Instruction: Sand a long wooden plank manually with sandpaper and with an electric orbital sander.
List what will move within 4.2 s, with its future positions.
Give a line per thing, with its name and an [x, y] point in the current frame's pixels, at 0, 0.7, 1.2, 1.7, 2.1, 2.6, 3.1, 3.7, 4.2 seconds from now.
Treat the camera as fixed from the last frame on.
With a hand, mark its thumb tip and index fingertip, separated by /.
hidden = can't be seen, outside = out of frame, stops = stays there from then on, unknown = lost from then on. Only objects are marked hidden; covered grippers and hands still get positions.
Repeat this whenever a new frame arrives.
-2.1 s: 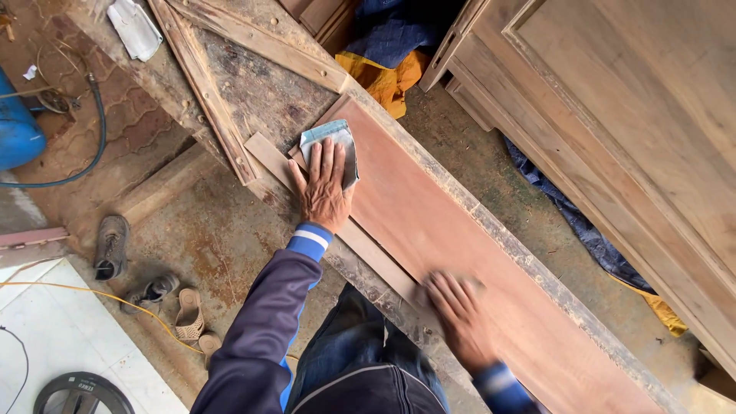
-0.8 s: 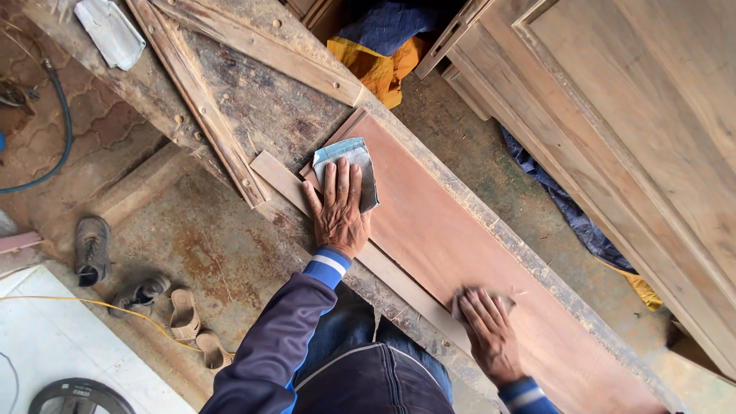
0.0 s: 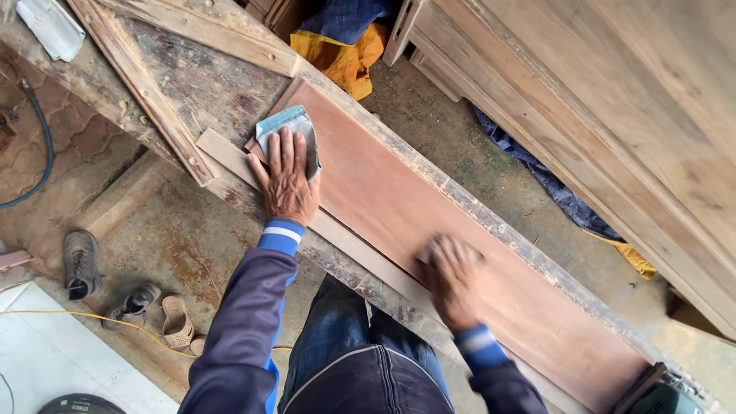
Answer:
blue-grey folded sandpaper: [289, 136] [502, 328] [303, 221] [307, 226] [309, 226] [307, 222] [306, 221] [264, 226] [217, 216]
brown worn sandpaper: [446, 255] [438, 262] [431, 267] [295, 124] [359, 178] [368, 199] [338, 183] [355, 217] [275, 169]
left hand: [319, 170]/[300, 134] [477, 351]/[503, 330] [334, 243]/[307, 216] [336, 252]/[307, 220] [337, 255]/[309, 218] [336, 250]/[305, 212] [330, 245]/[302, 215] [283, 247]/[264, 221] [228, 235]/[208, 210]

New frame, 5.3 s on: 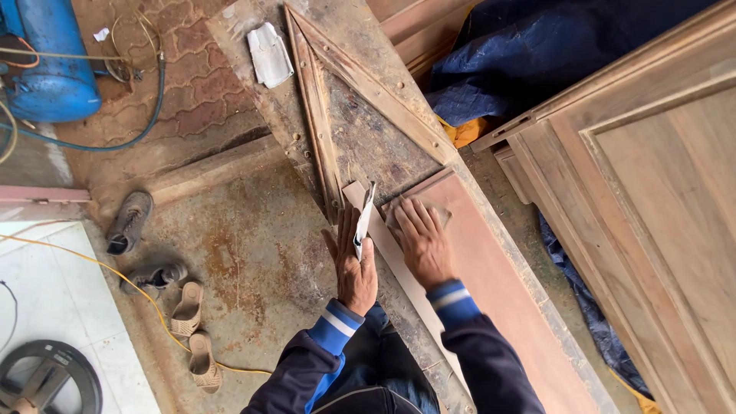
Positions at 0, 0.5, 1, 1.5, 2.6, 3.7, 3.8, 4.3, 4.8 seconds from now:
blue-grey folded sandpaper: [363, 221] [360, 235] [410, 210] [434, 177] [419, 183] [419, 182] [416, 185] [488, 246] [412, 203]
brown worn sandpaper: [417, 216] [445, 241] [491, 325] [535, 355] [539, 336] [484, 217] [472, 191] [549, 375] outside
left hand: [365, 241]/[353, 214] [366, 253]/[353, 224] [416, 239]/[408, 206] [455, 219]/[461, 188] [432, 216]/[430, 182] [430, 221]/[428, 182] [428, 219]/[427, 180] [497, 285]/[499, 247] [433, 238]/[435, 212]
right hand: [402, 238]/[403, 212] [423, 257]/[427, 232] [469, 336]/[472, 311] [509, 360]/[522, 341] [515, 340]/[527, 320] [461, 228]/[471, 203] [449, 208]/[460, 181] [521, 375]/[540, 359] outside/[547, 407]

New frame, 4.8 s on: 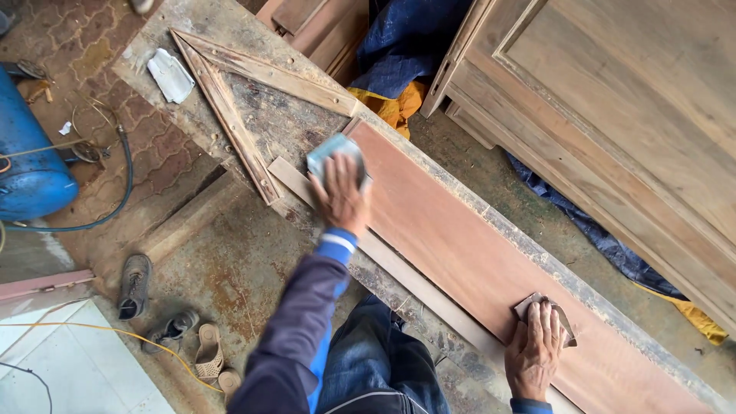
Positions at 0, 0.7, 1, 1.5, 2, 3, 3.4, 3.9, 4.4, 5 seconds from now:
blue-grey folded sandpaper: [338, 160] [336, 136] [339, 135] [341, 135] [340, 134] [336, 132] [335, 142] [487, 246] [517, 266] [512, 255]
brown worn sandpaper: [543, 317] [456, 281] [355, 185] [361, 199] [451, 248] [402, 232] [458, 294] outside outside [645, 407]
left hand: [375, 187]/[361, 159] [351, 166]/[347, 134] [347, 163]/[348, 136] [341, 149]/[341, 132] [341, 152]/[342, 132] [344, 164]/[346, 132] [354, 175]/[350, 140] [474, 281]/[500, 254] [501, 298]/[529, 275] [492, 286]/[520, 265]
right hand: [521, 324]/[533, 305] [436, 298]/[443, 269] [327, 211]/[332, 177] [335, 215]/[348, 187] [420, 246]/[435, 227] [378, 242]/[393, 220] [435, 293]/[458, 281] [579, 387]/[595, 386] outside [622, 402]/[650, 398]

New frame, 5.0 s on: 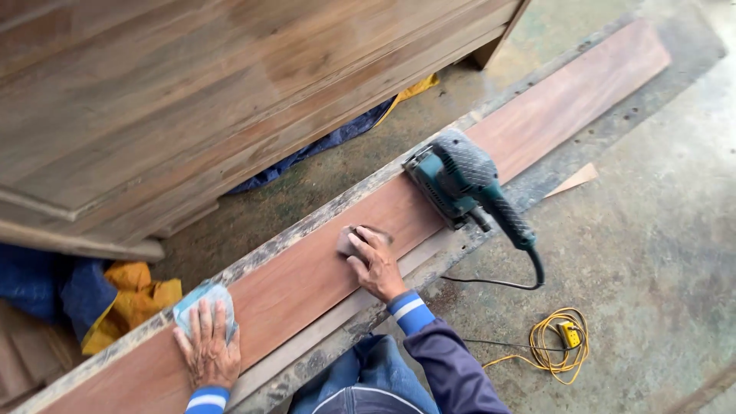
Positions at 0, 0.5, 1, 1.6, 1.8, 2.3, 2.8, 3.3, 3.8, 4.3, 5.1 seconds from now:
blue-grey folded sandpaper: [205, 310] [341, 246] [341, 244] [341, 247] [354, 240] [253, 279] [245, 281] stops
brown worn sandpaper: [362, 239] [369, 256] [372, 251] [371, 251] [379, 241] [368, 212] [387, 201] [399, 250] [396, 244] [367, 267] [331, 281]
teal electric orbital sander: [455, 178] [442, 185] [541, 140] [592, 97] [577, 92] stops
left hand: [237, 331]/[219, 304] [356, 273]/[352, 241] [364, 274]/[359, 234] [366, 276]/[360, 238] [369, 270]/[368, 232] [267, 302]/[269, 270] [266, 309]/[257, 274] stops
right hand: [354, 258]/[354, 234] [467, 226]/[480, 215] [565, 164]/[575, 162] [610, 120]/[630, 112] [595, 125]/[616, 103] [372, 253]/[362, 221] [379, 221]/[382, 208] [392, 268]/[390, 254] [384, 266]/[385, 253] [369, 281]/[368, 268] [335, 290]/[340, 273]

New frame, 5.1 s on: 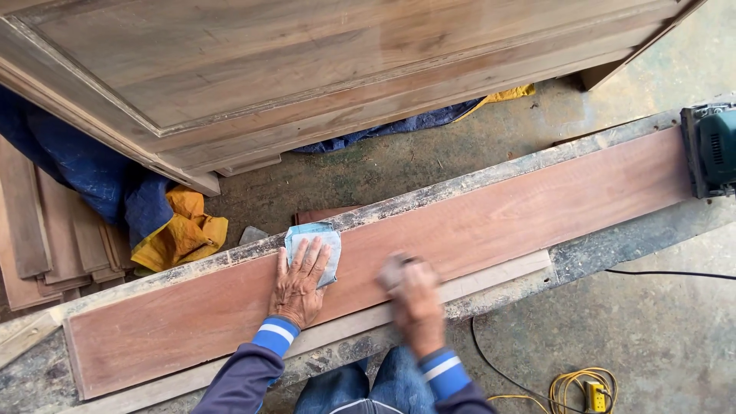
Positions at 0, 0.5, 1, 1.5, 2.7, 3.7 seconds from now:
blue-grey folded sandpaper: [313, 251] [316, 249] [316, 241] [308, 246] [321, 239] [224, 277]
brown worn sandpaper: [401, 273] [503, 222] [579, 175] [585, 162] [624, 181] [335, 247]
left hand: [326, 284]/[328, 246] [330, 280]/[330, 243] [347, 265]/[328, 235] [337, 268]/[321, 239] [353, 260]/[334, 230] [264, 289]/[233, 266]
right hand: [403, 284]/[412, 268] [479, 238]/[490, 226] [540, 192]/[551, 179] [567, 181]/[578, 165] [605, 198]/[616, 189] [348, 259]/[342, 237]

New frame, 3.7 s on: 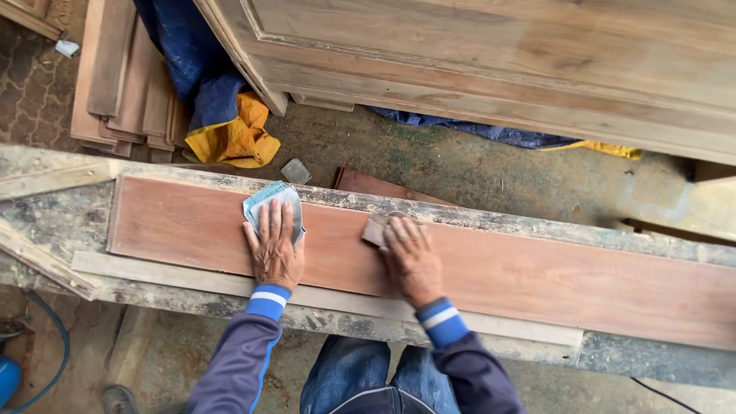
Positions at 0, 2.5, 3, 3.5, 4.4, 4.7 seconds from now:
blue-grey folded sandpaper: [274, 209] [150, 296] [23, 228] [28, 218] hidden hidden
brown worn sandpaper: [386, 231] [158, 272] [43, 210] hidden hidden hidden
left hand: [303, 236]/[285, 203] [157, 309]/[161, 302] [53, 245]/[29, 227] [81, 232]/[18, 208] [515, 408]/[540, 379] [611, 410]/[638, 376]

